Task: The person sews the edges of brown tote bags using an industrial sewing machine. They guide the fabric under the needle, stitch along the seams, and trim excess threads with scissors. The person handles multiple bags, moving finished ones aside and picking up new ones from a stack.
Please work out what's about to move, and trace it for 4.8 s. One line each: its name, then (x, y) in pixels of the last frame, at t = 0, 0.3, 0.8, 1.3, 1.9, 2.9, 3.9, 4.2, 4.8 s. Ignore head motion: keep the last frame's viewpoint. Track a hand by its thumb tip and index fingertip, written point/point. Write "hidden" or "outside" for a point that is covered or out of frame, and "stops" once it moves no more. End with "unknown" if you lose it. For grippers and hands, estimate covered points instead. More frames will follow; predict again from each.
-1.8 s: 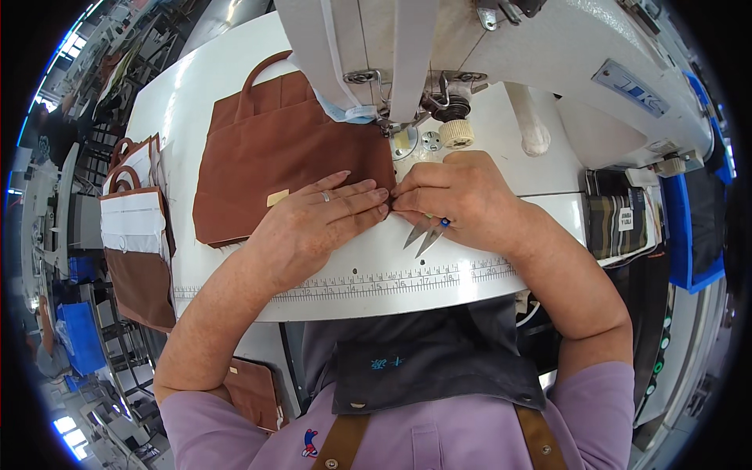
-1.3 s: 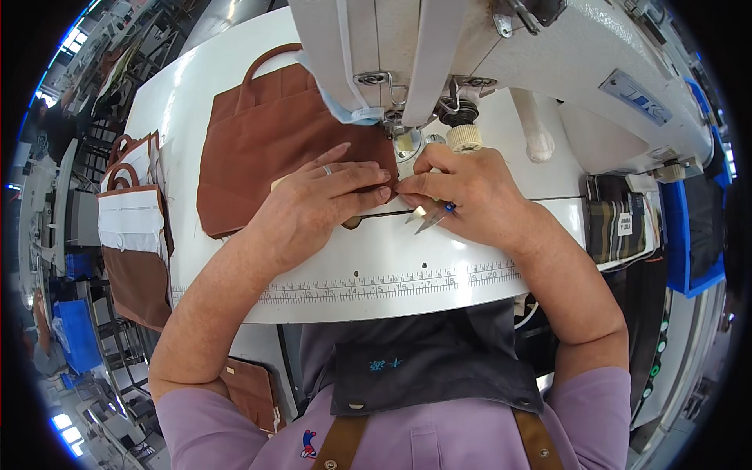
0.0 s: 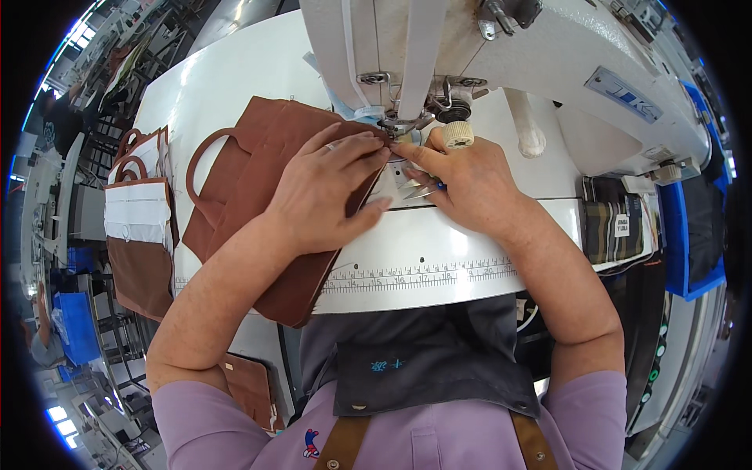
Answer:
brown tote bag panel with white lining: (288, 202) (293, 209) (298, 217) (311, 227) (318, 237) (326, 237) (316, 232) (319, 232) (317, 220)
small metal scissors with blue screw: (424, 186) (426, 186) (429, 184) (430, 169) (445, 335) (433, 324) (408, 359) (413, 358) (421, 343)
left hand: (372, 202)/(383, 151) (378, 203)/(387, 154) (389, 196)/(387, 145) (413, 190)/(389, 139) (370, 329)/(381, 301) (380, 320)/(396, 304) (332, 313)/(356, 286) (345, 326)/(375, 289) (384, 262)/(398, 229)
right hand: (418, 182)/(399, 150) (416, 180)/(400, 150) (416, 179)/(406, 152) (427, 164)/(423, 150) (412, 336)/(415, 317) (398, 333)/(412, 339) (404, 324)/(404, 323) (409, 324)/(409, 323) (414, 310)/(409, 304)

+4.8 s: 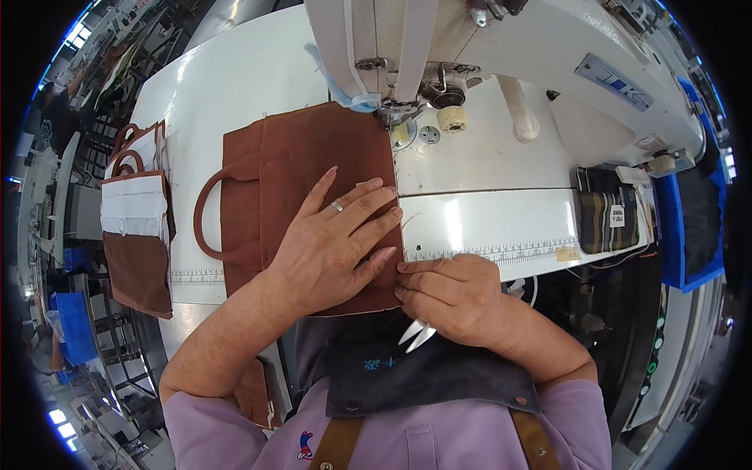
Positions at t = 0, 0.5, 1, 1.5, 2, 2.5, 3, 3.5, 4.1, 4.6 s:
brown tote bag panel with white lining: (313, 209) (310, 166) (306, 126) (306, 110) (298, 101) (295, 98) (278, 140) (274, 153) (288, 221) (300, 225)
small metal scissors with blue screw: (419, 333) (420, 271) (425, 205) (425, 186) (422, 174) stops
left hand: (380, 251)/(394, 218) (373, 193)/(388, 159) (363, 132)/(367, 119) (369, 169)/(377, 156) (367, 152)/(376, 139) (364, 146)/(375, 129) (358, 160)/(377, 137) (357, 161)/(375, 129) (374, 175)/(375, 139) (384, 169)/(379, 134)
right hand: (412, 299)/(406, 293) (408, 250)/(410, 239) (413, 199)/(400, 180) (410, 171)/(399, 155) (410, 164)/(400, 143) (411, 166)/(404, 146) (413, 169)/(396, 140) (412, 167)/(397, 140) (413, 167)/(398, 144) (414, 165)/(397, 137)

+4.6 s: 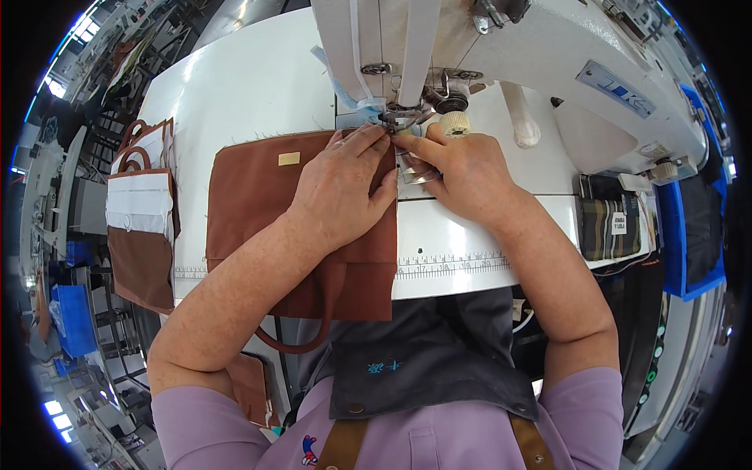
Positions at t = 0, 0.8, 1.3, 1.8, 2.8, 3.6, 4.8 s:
brown tote bag panel with white lining: (303, 226) (309, 209) (309, 209) (308, 207) (305, 163) (307, 162) (304, 141)
small metal scissors with blue screw: (423, 174) (430, 167) (407, 189) (408, 190) (427, 162) (420, 209) (424, 191)
left hand: (388, 172)/(383, 138) (401, 216)/(374, 208) (379, 207)/(371, 206) (378, 229)/(387, 195) (374, 158)/(378, 135) (362, 185)/(379, 170) (377, 174)/(380, 145)
right hand: (417, 169)/(401, 141) (422, 172)/(429, 157) (414, 192)/(425, 183) (417, 196)/(433, 190) (419, 166)/(432, 150) (413, 205)/(404, 192) (421, 186)/(405, 155)

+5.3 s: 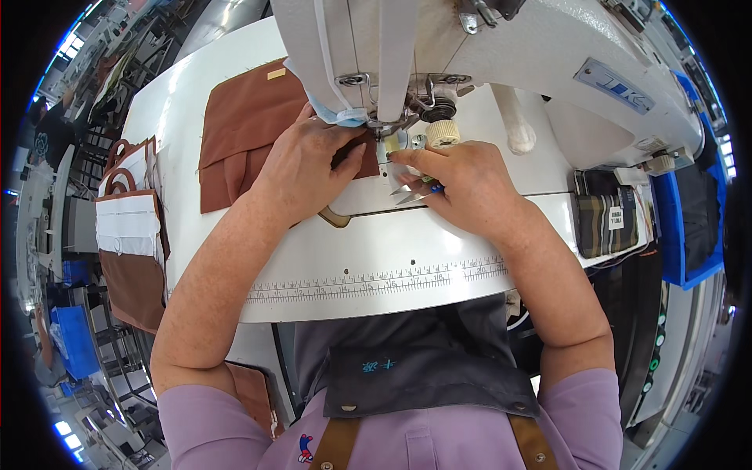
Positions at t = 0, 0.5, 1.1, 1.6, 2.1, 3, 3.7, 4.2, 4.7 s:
brown tote bag panel with white lining: (282, 129) (279, 179) (280, 211) (145, 274) (164, 370) (190, 420) (218, 381) (247, 380) (244, 392)
small metal scissors with blue screw: (418, 192) (417, 173) (423, 169) (445, 165) (452, 145) (478, 115) (481, 118) (477, 126) (452, 163)
left hand: (357, 149)/(362, 130) (346, 244)/(352, 197) (271, 344)/(253, 321) (71, 328)/(84, 311) (111, 405)/(121, 394) (155, 430)/(164, 422) (185, 419)/(189, 413) (233, 426)/(235, 425) (140, 326)/(123, 315)
right hand: (410, 181)/(401, 159) (417, 166)/(409, 154) (419, 161)/(407, 150) (439, 166)/(414, 149) (452, 152)/(420, 134) (458, 116)/(445, 106) (457, 117)/(448, 106) (459, 127)/(445, 115) (450, 165)/(420, 148)

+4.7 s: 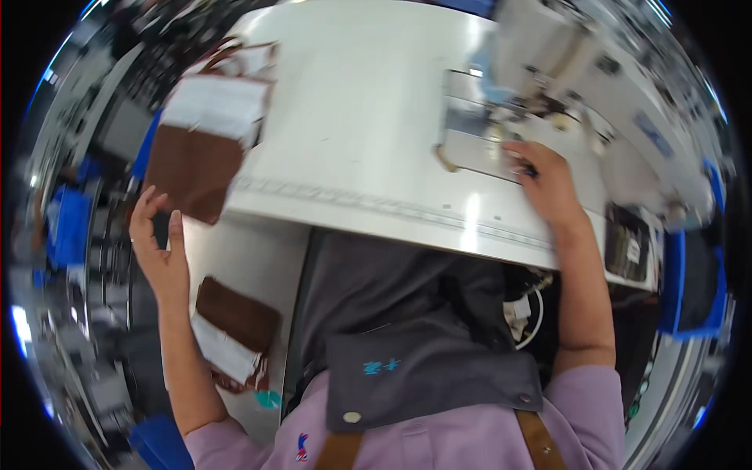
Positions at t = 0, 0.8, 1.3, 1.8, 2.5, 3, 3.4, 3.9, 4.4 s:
brown tote bag panel with white lining: (206, 141) (198, 110) (146, 141) (210, 187) (358, 190) (389, 179) stops
small metal scissors with blue screw: (525, 168) (461, 203) (319, 206) (408, 206) (518, 228) (495, 156) (483, 166) stops
left hand: (175, 212)/(160, 194) (190, 76)/(187, 77) (105, 85)/(111, 78) (47, 195)/(95, 169) (425, 160)/(416, 140) (465, 174)/(459, 160) (456, 177)/(455, 166) (457, 171)/(450, 162) (457, 172)/(455, 165)
right hand: (522, 170)/(506, 147) (470, 192)/(467, 181) (324, 192)/(306, 175) (410, 190)/(391, 171) (514, 228)/(514, 199) (501, 167)/(502, 152) (492, 178)/(496, 167) (502, 179)/(497, 171) (498, 176)/(496, 168)

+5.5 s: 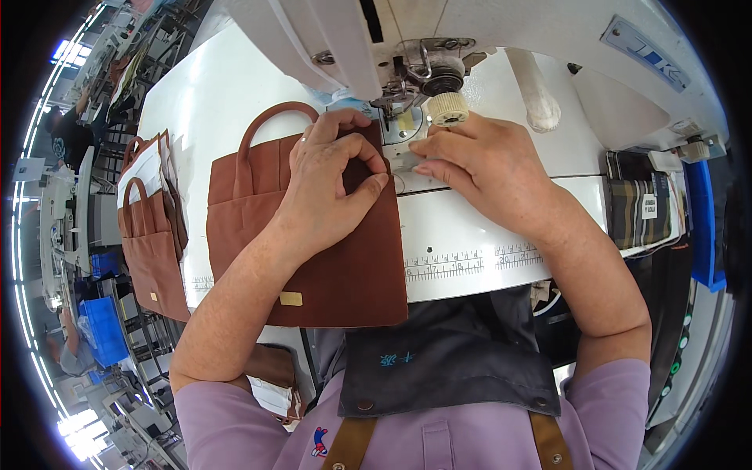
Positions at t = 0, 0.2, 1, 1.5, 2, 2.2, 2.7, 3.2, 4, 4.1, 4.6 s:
brown tote bag panel with white lining: (308, 229) (308, 231) (306, 232) (306, 230) (305, 231) (304, 232) (309, 197) (307, 187) stops
small metal scissors with blue screw: (407, 173) (402, 173) (402, 170) (404, 170) (402, 170) (401, 170) (443, 162) (438, 162) (430, 161) stops
left hand: (374, 181)/(369, 171) (373, 181)/(370, 168) (377, 178)/(361, 175) (376, 175)/(362, 174) (374, 199)/(378, 175) (378, 211)/(378, 179) (385, 157)/(379, 130) (384, 147)/(376, 122) (387, 147)/(378, 119) stops
right hand: (423, 171)/(434, 159) (422, 180)/(422, 166) (416, 178)/(427, 163) (417, 179)/(427, 162) (417, 178)/(432, 164) (417, 179)/(430, 164) (433, 162)/(428, 129) (420, 142)/(410, 127) (422, 156)/(414, 133) (424, 157)/(416, 133) (431, 154)/(406, 123)

